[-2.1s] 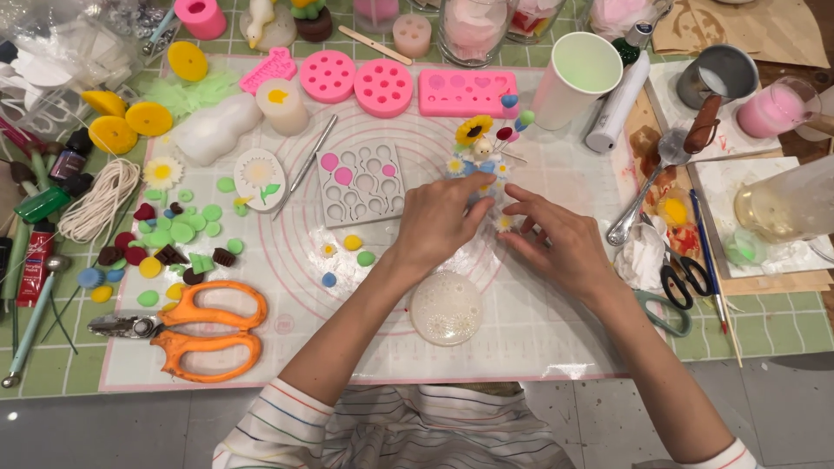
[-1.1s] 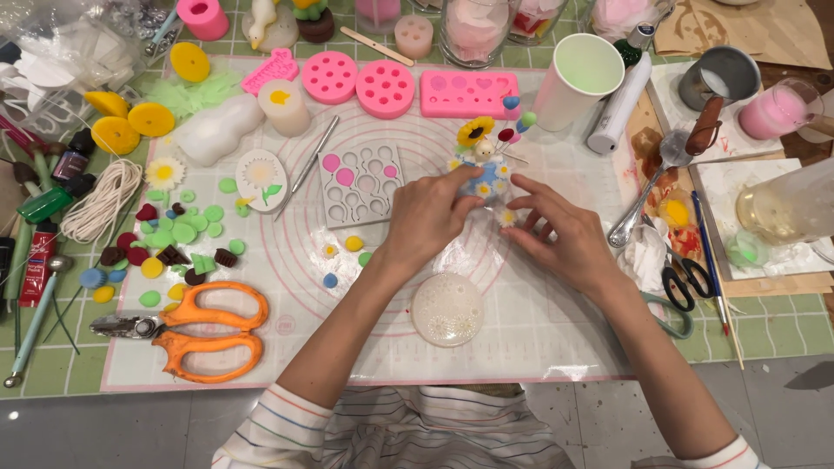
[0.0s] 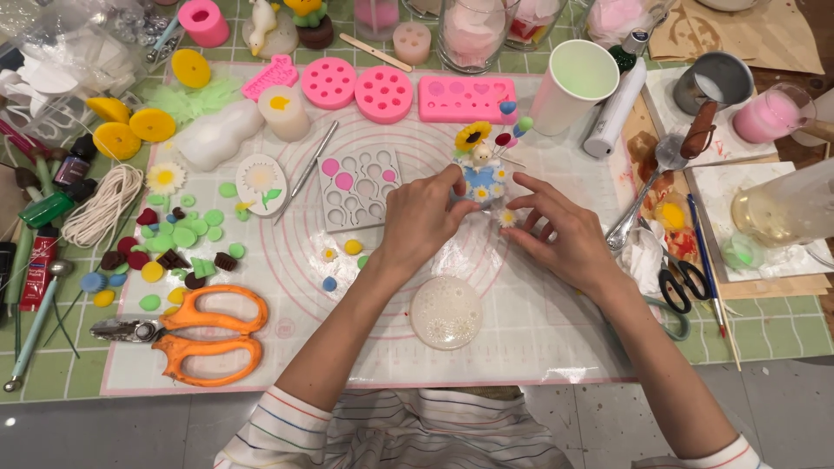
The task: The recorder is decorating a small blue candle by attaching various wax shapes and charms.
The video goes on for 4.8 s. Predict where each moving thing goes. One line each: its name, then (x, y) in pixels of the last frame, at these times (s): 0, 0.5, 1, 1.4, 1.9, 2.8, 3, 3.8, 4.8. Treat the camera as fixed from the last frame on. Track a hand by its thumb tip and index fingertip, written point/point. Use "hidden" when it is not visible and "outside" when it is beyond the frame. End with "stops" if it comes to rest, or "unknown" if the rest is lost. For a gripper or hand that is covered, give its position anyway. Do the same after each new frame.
small white wax daisy: (507, 218) (512, 224) (513, 213) (518, 211) (507, 202) (484, 196) (484, 195) (499, 189) (500, 171)
small white wax daisy: (480, 193) (480, 193) (481, 192) (467, 199) (283, 240) hidden hidden hidden (307, 256)
left hand: (478, 207)/(456, 193) (453, 172)/(448, 164) (481, 208)/(480, 179) (469, 211)/(465, 186) (293, 250)/(278, 227) (364, 265)/(360, 241) (361, 265)/(356, 241) (389, 234)/(387, 214) (469, 201)/(462, 174)
right hand: (508, 236)/(512, 208) (508, 241)/(518, 214) (508, 230)/(521, 205) (510, 228)/(529, 202) (502, 218)/(514, 194) (482, 211)/(488, 190) (482, 210)/(488, 190) (501, 202)/(507, 169) (512, 157)/(512, 167)

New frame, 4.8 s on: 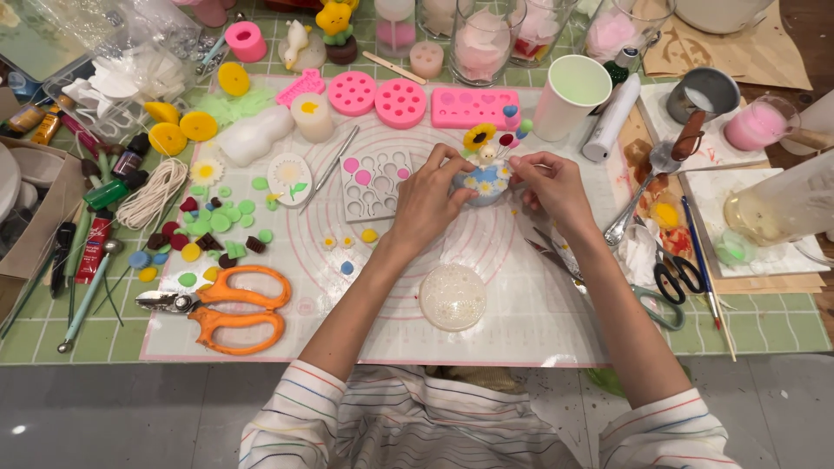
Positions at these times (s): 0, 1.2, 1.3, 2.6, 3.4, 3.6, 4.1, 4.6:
right hand: (515, 160)/(515, 170) (503, 196)/(512, 178) (503, 191)/(511, 176) (519, 176)/(514, 163) (510, 179)/(511, 167) (502, 186)/(507, 166) (510, 181)/(510, 163) (517, 192)/(499, 180)

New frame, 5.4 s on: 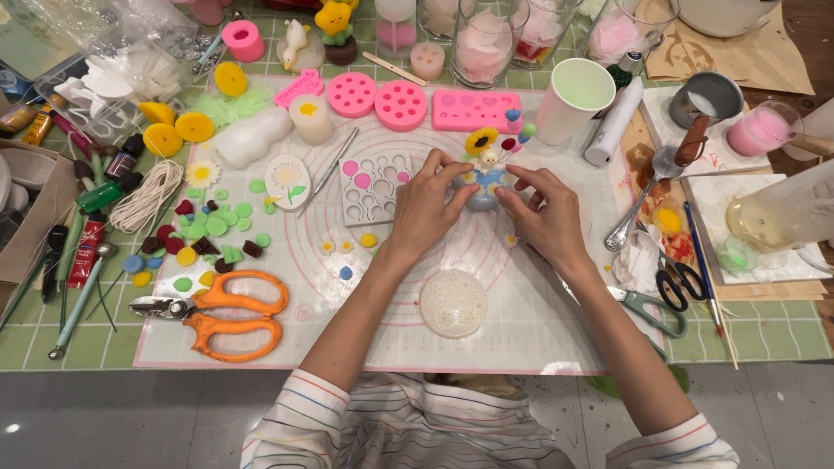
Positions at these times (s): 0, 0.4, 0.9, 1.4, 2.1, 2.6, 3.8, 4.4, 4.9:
left hand: (477, 189)/(470, 169) (478, 192)/(469, 172) (479, 195)/(470, 175) (476, 190)/(470, 172) (480, 203)/(480, 192) (478, 199)/(476, 191) (461, 184)/(461, 173) (469, 199)/(473, 189) (470, 200)/(473, 194)
right hand: (499, 195)/(506, 167) (496, 196)/(501, 173) (497, 197)/(500, 176) (512, 187)/(509, 169) (501, 201)/(498, 186) (504, 200)/(501, 186) (496, 202)/(498, 184) (494, 204)/(494, 187) (495, 206)/(493, 190)

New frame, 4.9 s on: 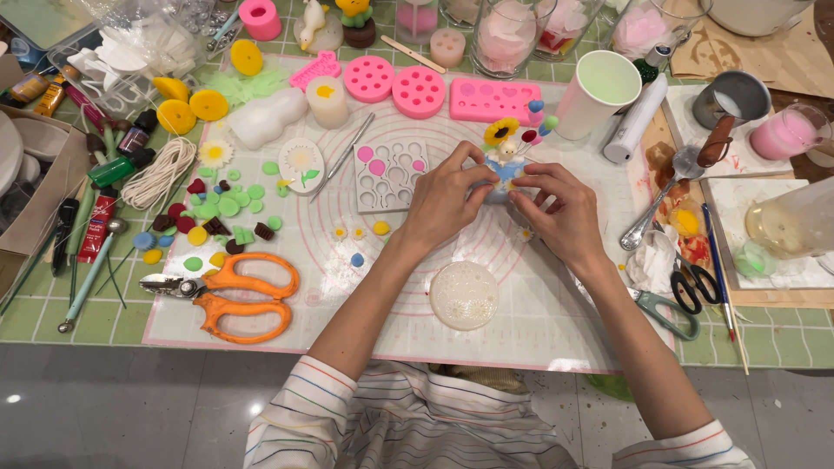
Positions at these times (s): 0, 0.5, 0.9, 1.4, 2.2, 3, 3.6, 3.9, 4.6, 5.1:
left hand: (489, 190)/(493, 184) (475, 174)/(482, 164) (476, 174)/(482, 167) (473, 158)/(465, 158) (386, 260)/(383, 252) (507, 182)/(498, 172) (504, 173)/(502, 162) stops
right hand: (514, 197)/(514, 181) (540, 185)/(526, 170) (540, 185)/(524, 173) (566, 186)/(559, 171) (533, 237)/(533, 231) (538, 180)/(537, 171) (535, 174)/(533, 164) (531, 176)/(530, 165) (525, 185)/(515, 166) (524, 183)/(513, 171)

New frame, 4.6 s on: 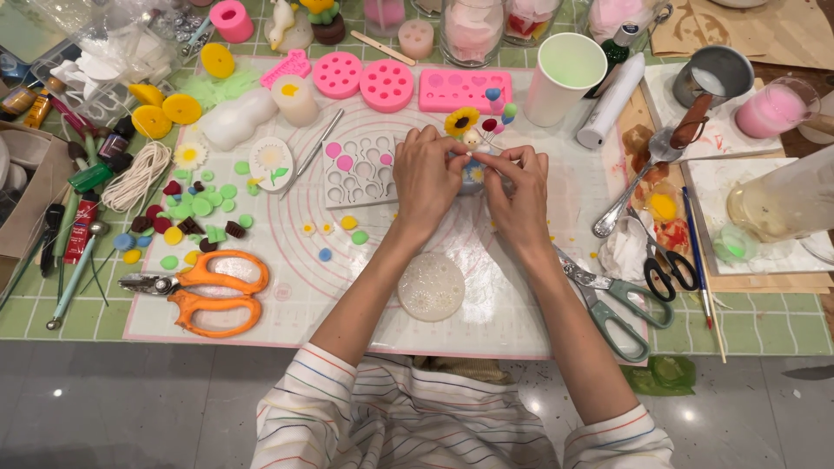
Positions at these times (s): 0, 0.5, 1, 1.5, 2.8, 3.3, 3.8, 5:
left hand: (466, 159)/(465, 151) (467, 159)/(465, 152) (469, 160)/(464, 154) (468, 160)/(463, 154) (360, 244)/(362, 225) (353, 270)/(354, 252) (283, 234)/(278, 209) (232, 183)/(233, 169)
right hand: (487, 172)/(475, 153) (487, 171)/(475, 159) (486, 172)/(474, 160) (483, 174)/(472, 160) (527, 213)/(522, 192) (506, 250)/(503, 230) (418, 248)/(414, 224) (332, 265)/(309, 242)

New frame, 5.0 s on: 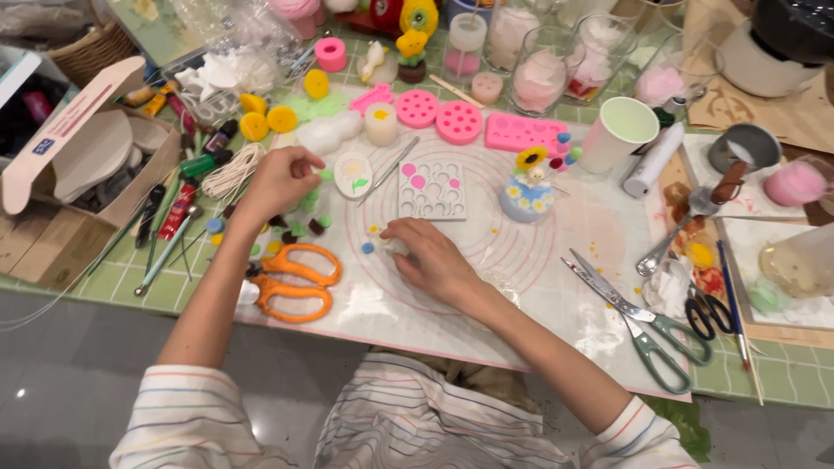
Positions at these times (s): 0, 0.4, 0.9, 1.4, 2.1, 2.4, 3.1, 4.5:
paper cup of pastel wax charms: hidden hidden outside outside outside outside outside (687, 363)
left hand: (315, 180)/(318, 168) (327, 180)/(325, 169) outside outside outside outside outside (574, 322)/(583, 311)
right hand: (401, 259)/(387, 235) (496, 248)/(492, 237) (762, 80)/(756, 70) outside outside/(643, 13) outside/(643, 18) outside/(673, 7) (593, 377)/(651, 324)

